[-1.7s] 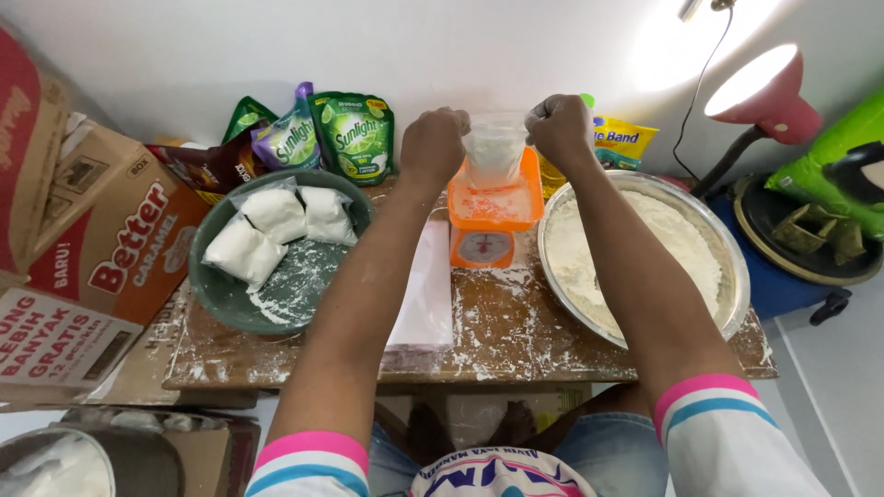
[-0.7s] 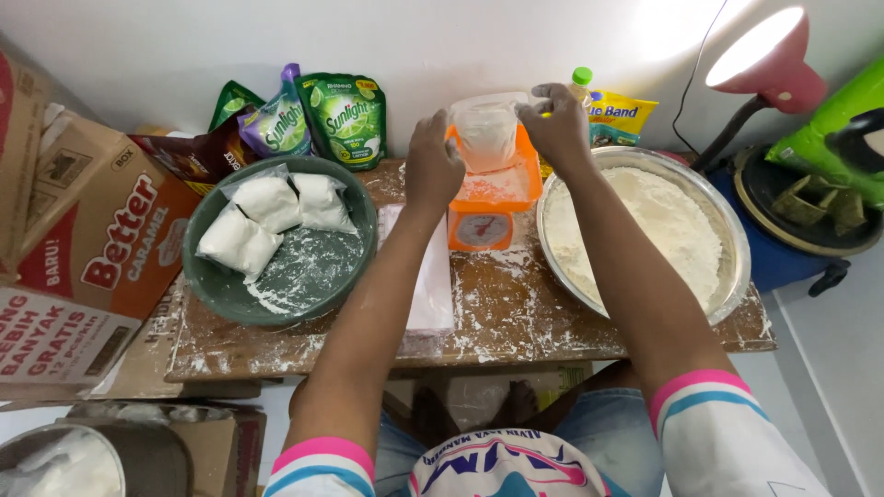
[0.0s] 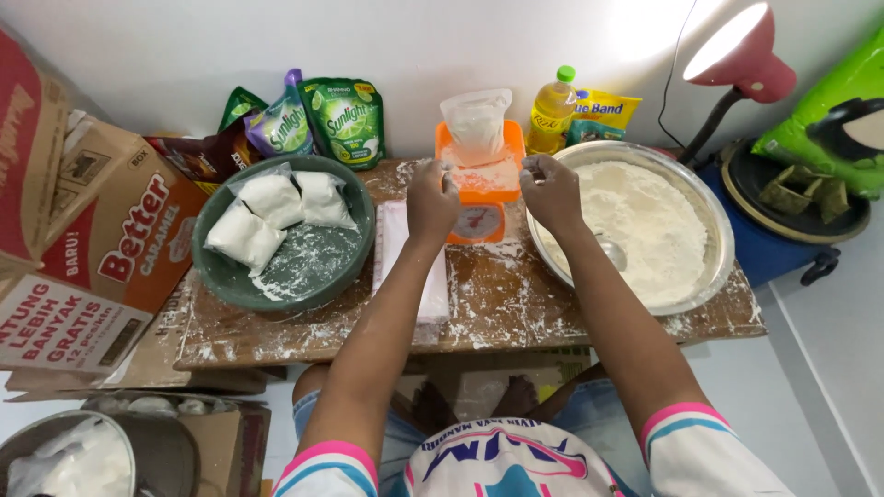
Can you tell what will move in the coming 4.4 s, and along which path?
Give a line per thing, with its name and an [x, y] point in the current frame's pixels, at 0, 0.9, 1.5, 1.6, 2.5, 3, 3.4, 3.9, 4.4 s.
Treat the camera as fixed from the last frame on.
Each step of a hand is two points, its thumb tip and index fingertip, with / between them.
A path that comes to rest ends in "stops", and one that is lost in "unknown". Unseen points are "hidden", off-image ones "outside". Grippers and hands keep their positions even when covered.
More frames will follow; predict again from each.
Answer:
clear plastic bag of flour: [477, 126] [477, 126] [477, 126] [477, 126] [477, 126] [482, 125] [483, 120] [535, 87] [618, 121]
left hand: [448, 176]/[451, 169] [443, 200]/[450, 189] [439, 201]/[447, 192] [440, 200]/[447, 191] [445, 126]/[438, 117] [455, 104]/[445, 107] [451, 97]/[450, 100] [505, 50]/[499, 62] [594, 89]/[589, 88]
right hand: [525, 174]/[526, 164] [532, 192]/[531, 182] [537, 192]/[536, 182] [536, 191]/[536, 182] [519, 126]/[523, 121] [507, 95]/[512, 94] [511, 91]/[511, 94] [573, 49]/[574, 65] [661, 82]/[666, 96]

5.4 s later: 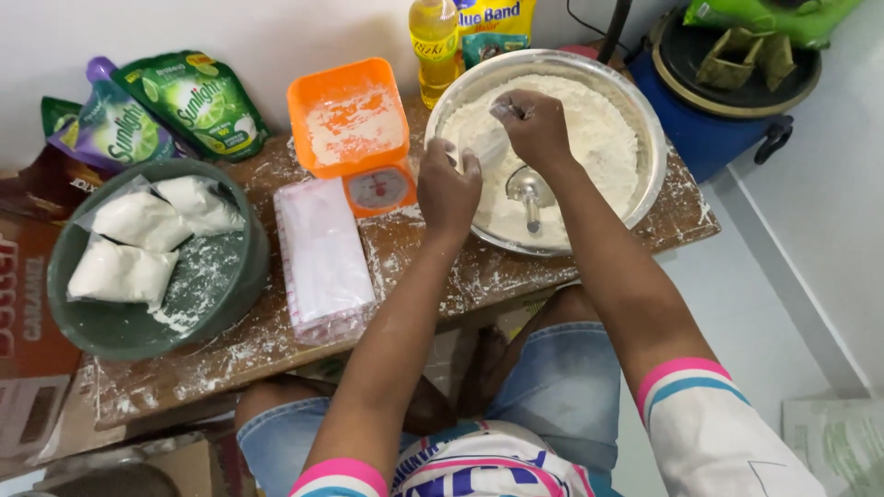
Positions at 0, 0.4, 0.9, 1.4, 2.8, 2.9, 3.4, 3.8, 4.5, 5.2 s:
clear plastic bag of flour: [483, 144] [485, 148] [468, 145] [476, 119] [475, 120] [472, 121] [468, 121] [466, 120] [474, 117] [467, 120]
metal scoop: [529, 192] [529, 192] [529, 192] [529, 192] [544, 141] [550, 136] [538, 139] [545, 132] [560, 95] [498, 102]
left hand: [466, 156]/[451, 152] [459, 142]/[458, 153] [434, 141]/[437, 153] [453, 132]/[453, 118] [451, 141]/[458, 125] [447, 141]/[456, 125] [439, 135]/[446, 117] [438, 134]/[445, 120] [454, 137]/[448, 104] [455, 148]/[453, 114]
right hand: [498, 111]/[498, 104] [499, 119]/[499, 116] [498, 132]/[503, 126] [499, 113]/[500, 108] [555, 129]/[561, 123] [567, 111]/[582, 117] [579, 114]/[581, 121] [605, 101]/[618, 106] [652, 61]/[642, 63] [501, 86]/[527, 82]

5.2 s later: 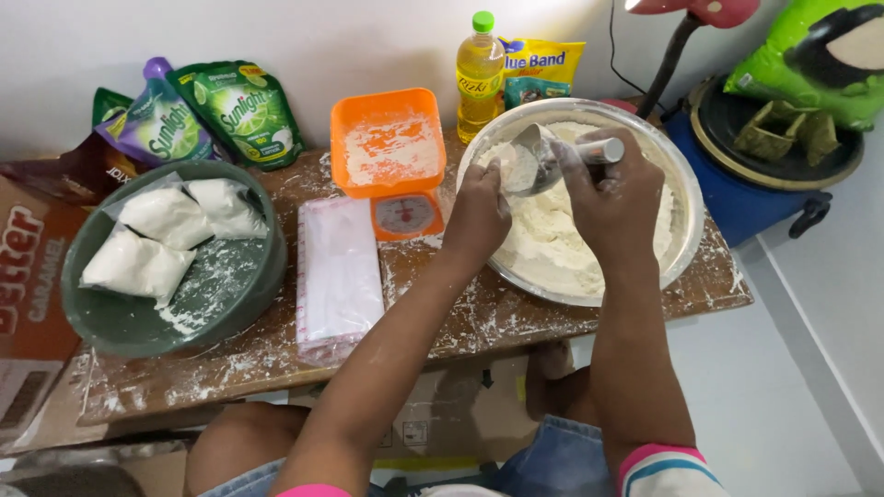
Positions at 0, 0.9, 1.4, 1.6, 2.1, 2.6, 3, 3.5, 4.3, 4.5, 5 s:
clear plastic bag of flour: [510, 168] [505, 167] [510, 169] [508, 168] [507, 169] [504, 167] [503, 173] [506, 171] [498, 182] [497, 181] [510, 175]
metal scoop: [546, 156] [561, 144] [606, 189] [601, 172] [570, 191] [650, 180] [581, 185] [553, 203] [546, 215] stops
left hand: [495, 195]/[497, 161] [479, 187]/[485, 155] [483, 188]/[497, 179] [480, 186]/[494, 181] [476, 185]/[490, 180] [483, 185]/[487, 176] [477, 184]/[488, 179] [476, 187]/[488, 184] [477, 193]/[489, 187] [481, 204]/[489, 188] [483, 176]/[481, 177]
right hand: [556, 142]/[583, 142] [599, 131]/[617, 137] [609, 171]/[626, 170] [610, 182]/[608, 163] [574, 182]/[578, 175] [651, 159]/[661, 164] [581, 155]/[599, 156] [550, 214]/[542, 197] [508, 161]/[505, 151] [516, 151]/[518, 148] [539, 135]/[540, 133]

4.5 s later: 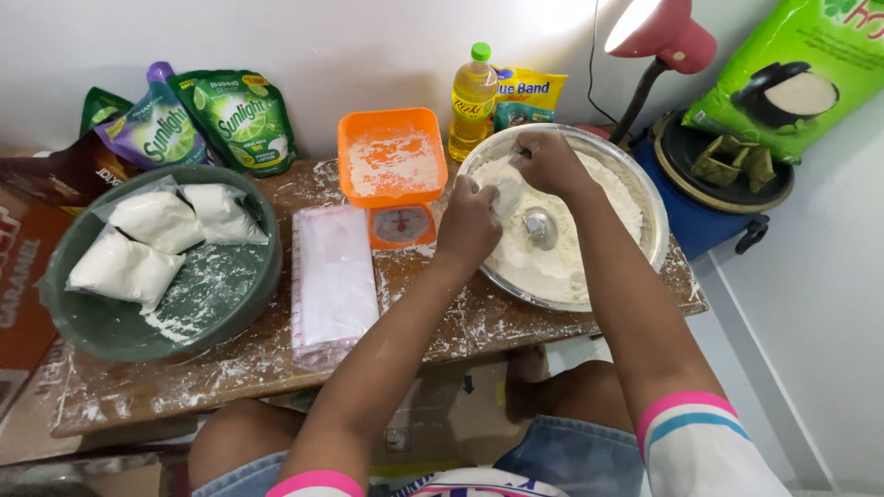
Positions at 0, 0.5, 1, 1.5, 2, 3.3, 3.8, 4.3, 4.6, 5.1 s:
clear plastic bag of flour: [501, 189] [512, 185] [530, 110] [548, 107] [551, 106] [389, 115] [386, 120] [390, 124] stops
left hand: [488, 210]/[494, 195] [489, 184]/[486, 186] [485, 88]/[495, 87] [497, 75]/[504, 76] [499, 75]/[506, 73] [328, 80]/[330, 76] [323, 87]/[328, 86] [330, 96]/[339, 90] [323, 110]/[340, 100] [321, 115]/[341, 106]
right hand: [518, 163]/[520, 160] [538, 150]/[539, 147] [589, 76]/[590, 77] [608, 68]/[606, 71] [616, 65]/[612, 68] [444, 60]/[447, 71] [437, 67]/[438, 76] [436, 75]/[438, 83] [434, 85]/[432, 89] [432, 89]/[431, 95]

